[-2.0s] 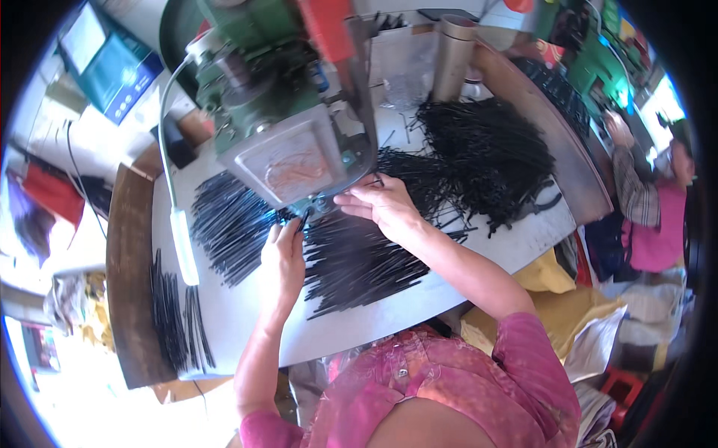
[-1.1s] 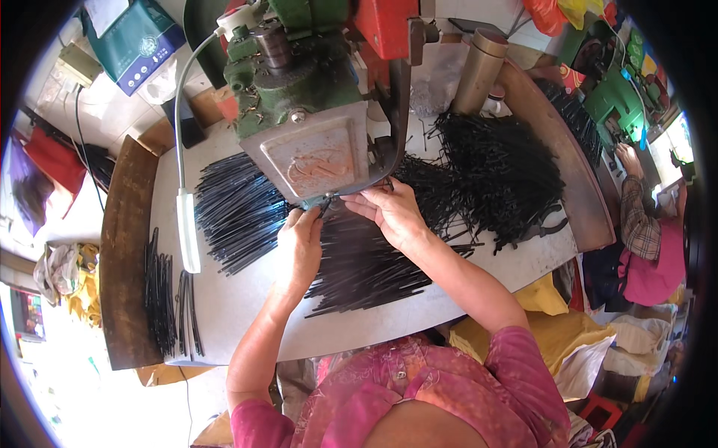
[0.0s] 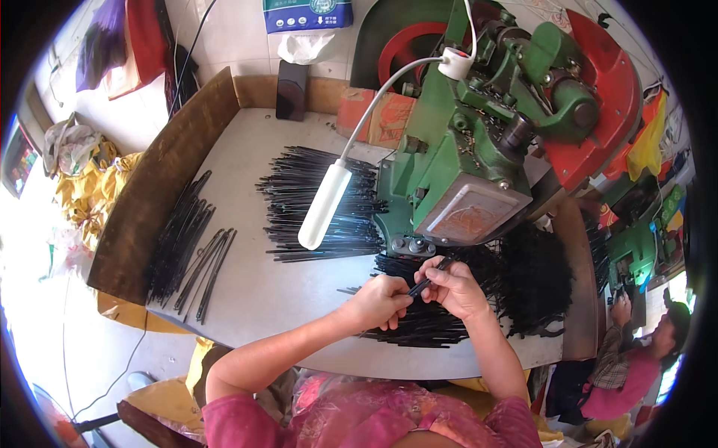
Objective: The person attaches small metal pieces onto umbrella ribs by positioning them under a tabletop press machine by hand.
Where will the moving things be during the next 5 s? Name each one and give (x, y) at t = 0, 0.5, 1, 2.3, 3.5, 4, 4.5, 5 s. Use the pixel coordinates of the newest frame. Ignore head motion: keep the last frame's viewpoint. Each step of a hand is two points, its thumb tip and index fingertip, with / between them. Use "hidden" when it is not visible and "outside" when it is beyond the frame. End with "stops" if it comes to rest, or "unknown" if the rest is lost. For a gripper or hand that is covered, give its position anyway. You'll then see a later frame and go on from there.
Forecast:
black folding umbrella rib assembly: (417, 289) (422, 283) (423, 284) (404, 237) (369, 291) (376, 287) stops
left hand: (412, 299)/(408, 306) (411, 289)/(407, 285) (416, 292)/(414, 279) (389, 228)/(391, 238) (388, 268)/(386, 264) (396, 267)/(397, 251) (401, 266)/(404, 248) (398, 262)/(396, 263)
right hand: (431, 271)/(426, 272) (444, 272)/(437, 272) (451, 270)/(443, 270) (448, 236)/(435, 236) (418, 274)/(419, 264) (424, 249)/(419, 259) (424, 246)/(420, 258) (422, 253)/(418, 261)

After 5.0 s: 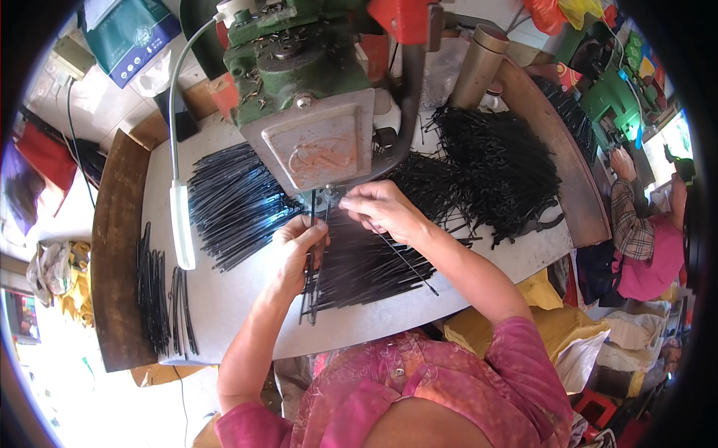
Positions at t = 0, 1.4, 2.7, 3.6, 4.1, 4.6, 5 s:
thin black wire rod: (390, 246) (342, 261) hidden hidden hidden hidden hidden
medium black umbrella rib: hidden hidden (338, 231) (316, 206) (316, 204) (317, 205) (365, 218)
short black metal link: hidden hidden (391, 202) (351, 195) (349, 193) (347, 193) (353, 197)
left hand: (324, 222)/(323, 224) (329, 211)/(327, 221) (334, 239)/(335, 233) (311, 214)/(312, 205) (311, 213)/(313, 203) (318, 218)/(314, 205) (315, 245)/(314, 240)
right hand: (344, 201)/(346, 210) (358, 195)/(354, 200) (400, 203)/(397, 197) (345, 200)/(346, 205) (348, 198)/(353, 207) (343, 198)/(345, 204) (356, 196)/(352, 205)

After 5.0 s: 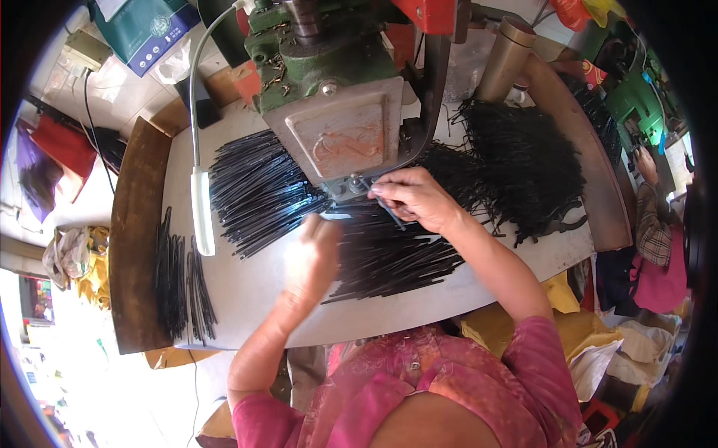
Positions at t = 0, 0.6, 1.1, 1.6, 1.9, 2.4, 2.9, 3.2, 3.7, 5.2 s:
medium black umbrella rib: (387, 209) (406, 178) (387, 176) (385, 174) (385, 174) (384, 174) (357, 229) (379, 193) (349, 184) (343, 185)
short black metal link: (376, 188) (402, 177) (408, 170) (407, 169) (407, 168) (406, 170) (366, 211) (396, 181) (366, 180) (361, 181)
long black umbrella rib: hidden (283, 236) (314, 213) (318, 216) (320, 215) (307, 229) (341, 265) (355, 205) (330, 187) (328, 189)
left hand: (336, 236)/(335, 230) (290, 237)/(291, 230) (314, 220)/(315, 206) (325, 218)/(328, 198) (327, 219)/(331, 198) (317, 224)/(331, 197) (348, 250)/(351, 259) (344, 239)/(338, 218) (323, 180)/(337, 191) (324, 182)/(334, 191)
right hand: (378, 187)/(374, 196) (403, 174)/(400, 178) (390, 169)/(385, 167) (385, 167)/(382, 166) (385, 167)/(380, 166) (384, 167)/(380, 166) (357, 229)/(361, 230) (378, 192)/(369, 195) (388, 163)/(378, 166) (388, 165)/(377, 168)

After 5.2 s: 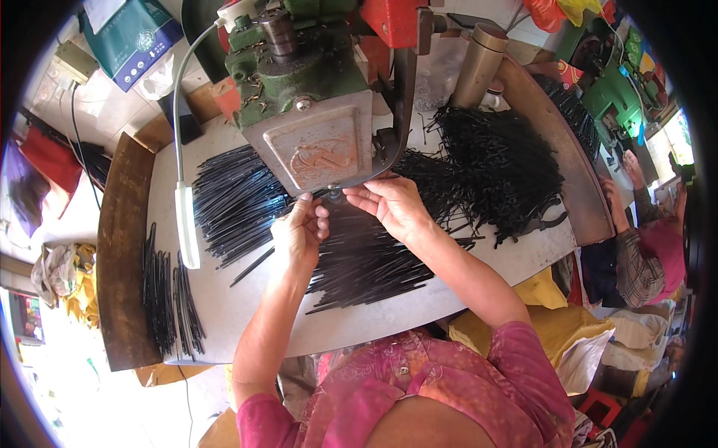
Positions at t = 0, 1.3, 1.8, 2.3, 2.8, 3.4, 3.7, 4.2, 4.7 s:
medium black umbrella rib: (325, 195) (311, 243) (304, 259) (311, 272) (319, 251) (319, 251) (322, 251) stops
long black umbrella rib: (311, 199) (311, 255) (304, 270) (310, 280) (316, 259) stops
thin black wire rod: hidden hidden hidden hidden (404, 220) (402, 236) (399, 236) (397, 236) (388, 252)
left hand: (306, 193)/(316, 201) (316, 215)/(312, 219) (305, 220)/(304, 226) (318, 231)/(318, 230) (330, 224)/(326, 213) (330, 223)/(326, 209) (332, 223)/(327, 208) (333, 222)/(328, 209) (328, 222)/(326, 231)
right hand: (368, 175)/(358, 178) (472, 182)/(469, 166) (480, 186)/(477, 171) (500, 149)/(497, 141) (371, 209)/(365, 196) (346, 195)/(347, 206) (345, 195)/(348, 207) (345, 197)/(345, 206) (351, 205)/(354, 216)

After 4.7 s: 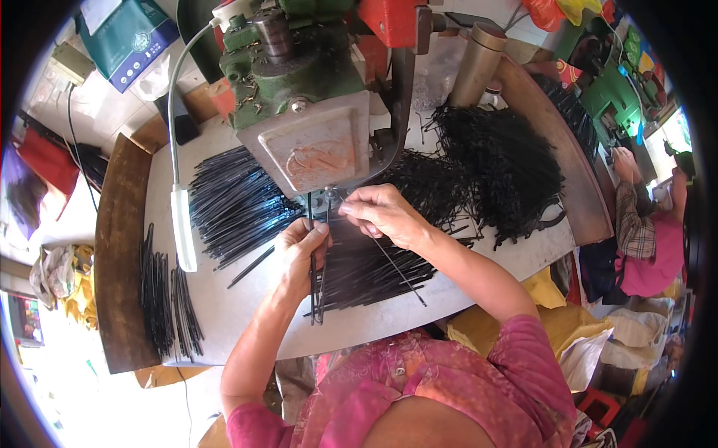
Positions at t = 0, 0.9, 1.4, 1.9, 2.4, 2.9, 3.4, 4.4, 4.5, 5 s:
medium black umbrella rib: (322, 255) (335, 254) (335, 254) (321, 255) (339, 254) (336, 252) (226, 285) (196, 312) stops
long black umbrella rib: (312, 259) (326, 255) (326, 255) (315, 256) (328, 255) (327, 254) (225, 287) (197, 316) stops
thin black wire rod: (385, 253) (366, 257) (366, 257) (368, 259) (362, 257) (353, 263) hidden hidden hidden hidden
medium black umbrella rib: hidden hidden hidden hidden hidden hidden hidden (334, 241) (331, 242) (323, 218)
left hand: (324, 224)/(322, 233) (331, 216)/(330, 223) (330, 216)/(328, 222) (328, 217)/(327, 225) (333, 214)/(330, 219) (330, 212)/(324, 216) (237, 267)/(227, 251) (329, 240)/(331, 233) (332, 242)/(333, 235) (317, 224)/(319, 215)
right hand: (347, 206)/(350, 217) (338, 203)/(338, 215) (339, 202)/(339, 215) (339, 203)/(340, 216) (337, 202)/(335, 215) (345, 204)/(341, 213) (417, 184)/(414, 183) (400, 206)/(389, 197) (394, 205)/(381, 195) (355, 208)/(351, 205)

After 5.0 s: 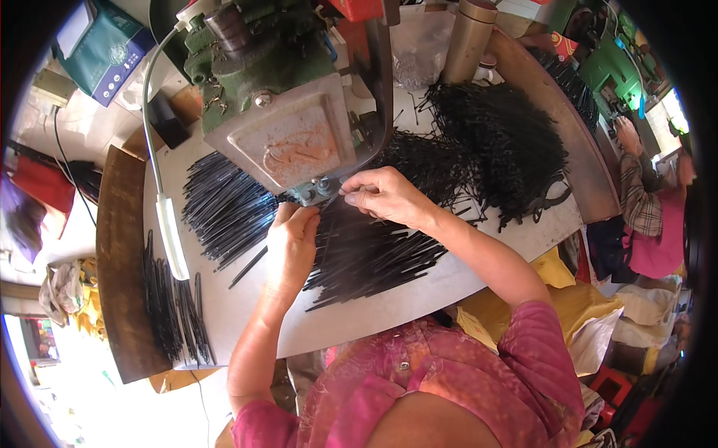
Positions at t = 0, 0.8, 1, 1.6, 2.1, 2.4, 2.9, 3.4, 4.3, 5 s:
long black umbrella rib: (261, 254) (261, 254) (261, 254) (261, 254) (261, 254) (261, 254) (272, 242) (285, 241) (314, 257) (324, 239)
medium black umbrella rib: (317, 209) (309, 199) (311, 199) (310, 198) (355, 216) (364, 223) (367, 218) (357, 212) (319, 226) (345, 213)
short black metal link: (349, 192) (358, 168) (358, 168) (357, 172) (384, 181) (377, 191) (353, 187) (340, 186) hidden hidden
left hand: (312, 217)/(314, 207) (307, 207)/(309, 198) (309, 207)/(311, 198) (315, 206)/(312, 197) (343, 210)/(347, 209) (351, 232)/(351, 233) (281, 229)/(282, 217) (300, 217)/(304, 197) (317, 246)/(319, 254) (332, 248)/(321, 234)
right hand: (350, 197)/(346, 193) (356, 164)/(352, 166) (355, 165)/(351, 167) (355, 163)/(349, 166) (386, 180)/(381, 180) (365, 205)/(361, 203) (347, 190)/(353, 204) (335, 185)/(339, 202) (324, 198)/(330, 209) (352, 197)/(348, 197)

